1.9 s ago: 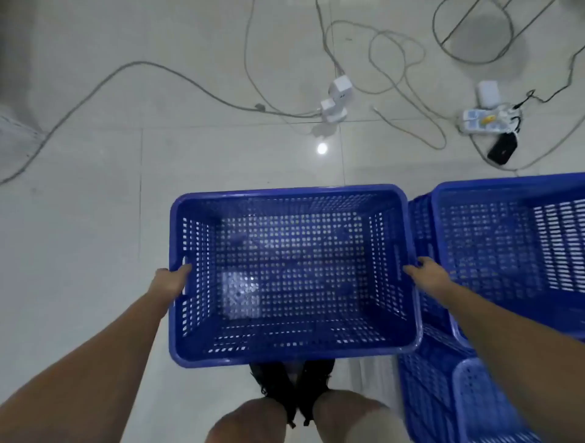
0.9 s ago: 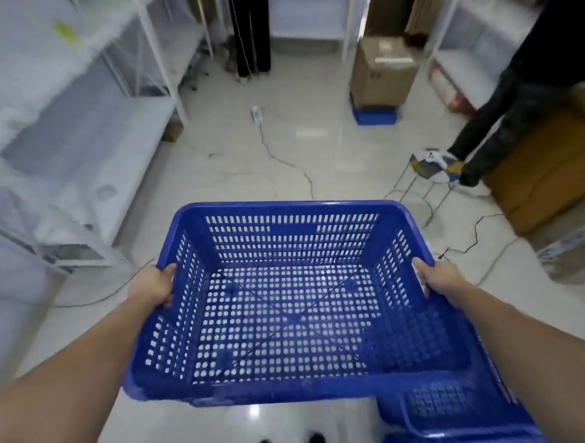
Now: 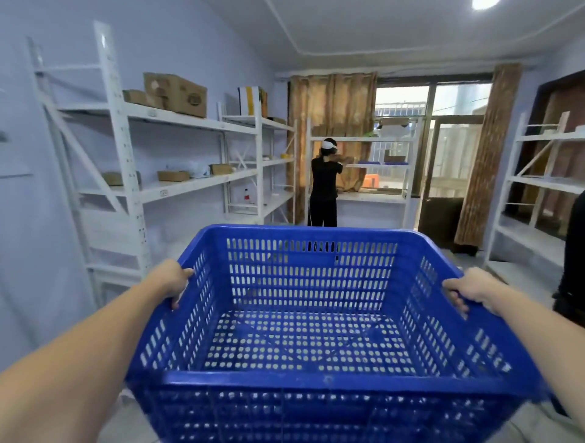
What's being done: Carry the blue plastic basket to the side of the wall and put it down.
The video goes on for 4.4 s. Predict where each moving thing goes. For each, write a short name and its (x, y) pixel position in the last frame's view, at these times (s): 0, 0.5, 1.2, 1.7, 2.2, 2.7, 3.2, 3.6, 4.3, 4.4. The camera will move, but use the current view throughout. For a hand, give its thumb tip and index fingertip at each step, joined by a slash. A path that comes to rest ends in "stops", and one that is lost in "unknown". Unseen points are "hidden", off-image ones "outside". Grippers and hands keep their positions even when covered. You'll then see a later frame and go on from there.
dark blue plastic basket: (320, 329) (202, 327) (56, 366) outside outside outside outside outside outside outside
left hand: (190, 271)/(181, 286) (51, 319)/(36, 312) outside outside outside outside outside outside outside outside
right hand: (449, 289)/(458, 299) (321, 276)/(325, 281) (167, 283)/(172, 285) (72, 323)/(81, 327) (48, 366)/(60, 369) (51, 436)/(52, 439) outside outside outside outside

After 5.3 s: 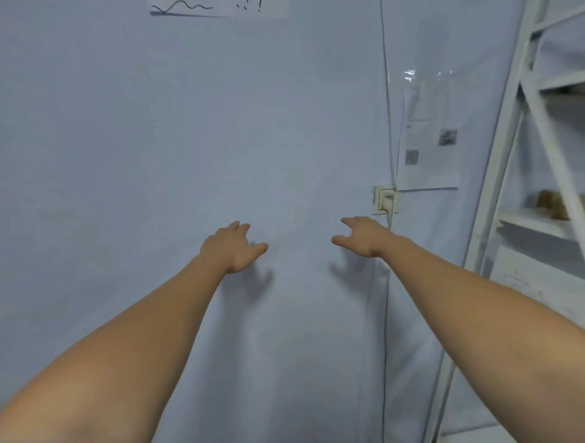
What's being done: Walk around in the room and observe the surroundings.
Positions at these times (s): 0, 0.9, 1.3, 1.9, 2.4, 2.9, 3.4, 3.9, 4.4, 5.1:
left hand: (264, 243)/(247, 221) (572, 378)/(552, 327) unknown
right hand: (332, 238)/(345, 219) outside unknown

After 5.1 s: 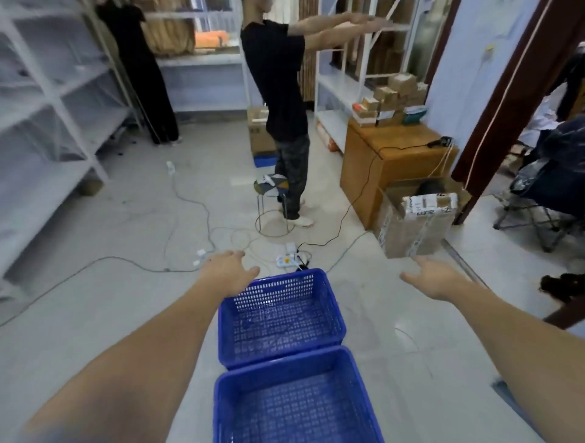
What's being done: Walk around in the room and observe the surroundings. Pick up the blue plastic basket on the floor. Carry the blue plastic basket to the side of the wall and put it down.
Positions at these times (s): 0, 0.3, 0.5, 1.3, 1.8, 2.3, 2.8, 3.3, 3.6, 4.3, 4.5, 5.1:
lighter blue plastic basket: (294, 406) (294, 406) (294, 406) (288, 403) (283, 385) (283, 306) (308, 214) (275, 189) (169, 183) (32, 196) outside outside
left hand: (259, 265)/(243, 251) (235, 322)/(218, 317) (228, 363)/(210, 365) (219, 423)/(223, 441) (200, 404)/(207, 427) (169, 309)/(164, 338) (83, 206)/(94, 186) (55, 191)/(52, 191) outside outside outside outside
right hand: (399, 271)/(416, 255) (367, 307)/(379, 295) (357, 342)/(366, 331) (356, 398)/(362, 401) (363, 379)/(364, 385) (378, 277)/(389, 293) (414, 148)/(426, 161) (387, 142)/(399, 149) (326, 142)/(336, 151) (154, 138)/(161, 139) (88, 146)/(94, 145) outside

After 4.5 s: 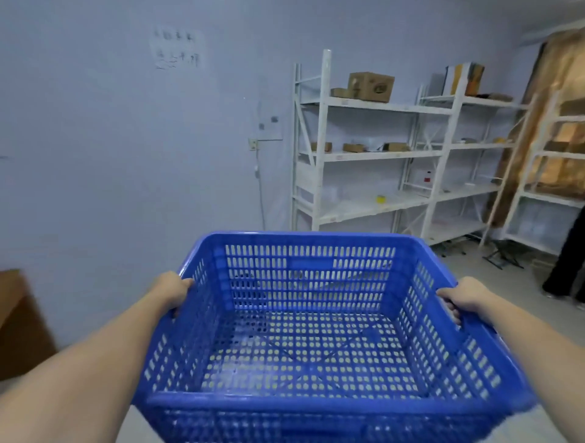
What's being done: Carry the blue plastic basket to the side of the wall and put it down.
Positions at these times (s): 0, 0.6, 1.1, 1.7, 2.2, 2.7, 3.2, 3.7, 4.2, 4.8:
lighter blue plastic basket: (320, 343) (239, 287) (225, 260) (217, 239) (223, 234) (217, 245) (217, 262) stops
left hand: (167, 308)/(188, 284) (108, 284)/(123, 272) (113, 276)/(123, 264) (137, 248)/(145, 240) (163, 240)/(158, 244) (167, 253)/(163, 261) (171, 273)/(168, 277) stops
right hand: (447, 299)/(456, 308) (326, 256)/(330, 263) (290, 235)/(293, 238) (268, 226)/(274, 233) (264, 224)/(266, 226) (255, 239)/(258, 241) (252, 254)/(255, 257) stops

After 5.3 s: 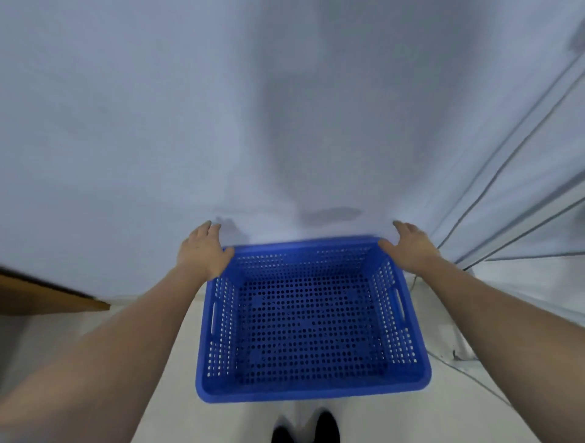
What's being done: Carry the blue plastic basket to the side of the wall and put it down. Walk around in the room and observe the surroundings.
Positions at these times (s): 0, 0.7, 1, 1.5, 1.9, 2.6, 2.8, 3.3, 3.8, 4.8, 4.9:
left hand: (231, 245)/(215, 222) outside unknown
right hand: (380, 240)/(398, 222) outside unknown

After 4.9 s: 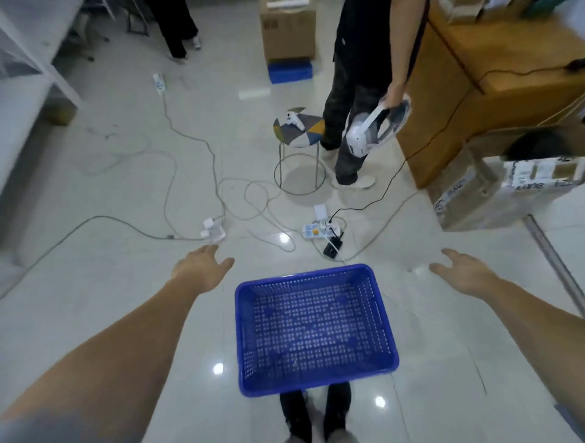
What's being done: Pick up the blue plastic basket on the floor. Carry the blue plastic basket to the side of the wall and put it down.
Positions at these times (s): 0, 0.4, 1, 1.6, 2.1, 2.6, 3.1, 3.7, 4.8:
blue plastic basket: (314, 329) (314, 329) (314, 327) (312, 318) (310, 258) (267, 177) (104, 181) outside outside
left hand: (232, 257)/(215, 245) (255, 299)/(241, 293) (246, 331)/(237, 331) (222, 319)/(221, 324) (158, 239)/(151, 255) outside outside unknown
right hand: (430, 264)/(446, 251) (383, 293)/(393, 284) (375, 315)/(383, 314) (390, 297)/(391, 303) (427, 189)/(438, 219) (492, 10)/(510, 48) outside/(341, 11) outside outside

